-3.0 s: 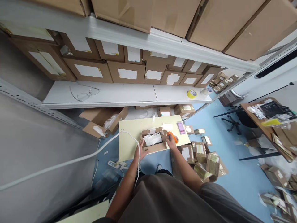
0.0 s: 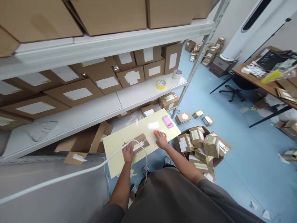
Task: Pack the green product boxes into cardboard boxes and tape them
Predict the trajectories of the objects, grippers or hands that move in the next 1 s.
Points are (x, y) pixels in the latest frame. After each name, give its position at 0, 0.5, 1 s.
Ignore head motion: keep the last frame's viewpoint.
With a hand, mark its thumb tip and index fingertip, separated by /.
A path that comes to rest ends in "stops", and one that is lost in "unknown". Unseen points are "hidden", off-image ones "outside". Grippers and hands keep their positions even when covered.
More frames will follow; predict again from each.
orange and blue tape dispenser: (160, 134) (158, 135) (151, 134)

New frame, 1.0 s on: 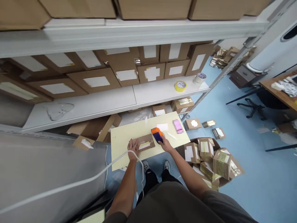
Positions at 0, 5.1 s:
orange and blue tape dispenser: (157, 135) (155, 141)

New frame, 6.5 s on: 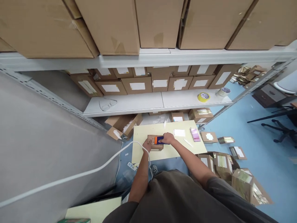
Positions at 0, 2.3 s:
orange and blue tape dispenser: (159, 140) (172, 138)
right hand: (159, 142)/(164, 139) (171, 139)/(176, 138)

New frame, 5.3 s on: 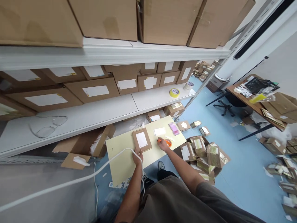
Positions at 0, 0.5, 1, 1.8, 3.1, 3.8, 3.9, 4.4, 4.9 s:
white shipping label: hidden (160, 132) (160, 131) (159, 135) (152, 140) (157, 127) (158, 127) (159, 130) (165, 134)
stack of white label sheets: (160, 131) (160, 131) (161, 130) (166, 128) (161, 132) stops
left hand: (141, 149)/(138, 147) (141, 154)/(137, 152) (142, 147)/(135, 144) (157, 134)/(159, 133) (153, 134)/(152, 135) (156, 122)/(151, 124) (156, 122)/(152, 124) (157, 125)/(150, 123) (170, 133)/(167, 135)
right hand: (158, 143)/(157, 138) (161, 132)/(165, 130) (164, 129)/(165, 129) (163, 133)/(160, 130) (162, 131)/(160, 131) (166, 132)/(165, 134) (167, 132)/(166, 134) stops

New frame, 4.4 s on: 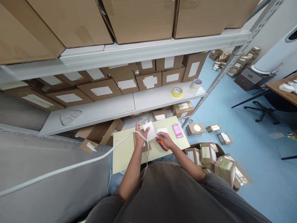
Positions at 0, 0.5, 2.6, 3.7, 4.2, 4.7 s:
white shipping label: (149, 131) (153, 137) (70, 171) (138, 143) (140, 143) (141, 142)
left hand: (148, 126)/(142, 123) (156, 138)/(156, 138) (69, 171)/(77, 169) (132, 145)/(133, 147) (134, 145)/(135, 147) (135, 145)/(136, 147)

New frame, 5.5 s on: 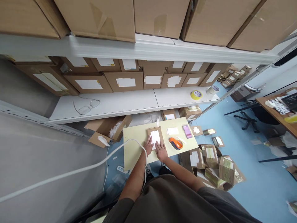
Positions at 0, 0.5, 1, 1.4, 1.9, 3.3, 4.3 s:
small cardboard box: (155, 137) (149, 138) (144, 139) (152, 132) (192, 142) outside outside
white shipping label: (155, 138) (145, 141) hidden hidden hidden hidden hidden
left hand: (154, 144)/(153, 137) (147, 143)/(143, 139) (146, 147)/(142, 140) (154, 141)/(152, 134) (202, 156)/(199, 143) (245, 191)/(237, 177) (169, 140)/(167, 137)
right hand: (156, 151)/(154, 144) (161, 147)/(161, 141) (148, 148)/(148, 145) (159, 144)/(159, 139) (206, 163)/(207, 158) (275, 216)/(273, 209) (186, 141)/(186, 135)

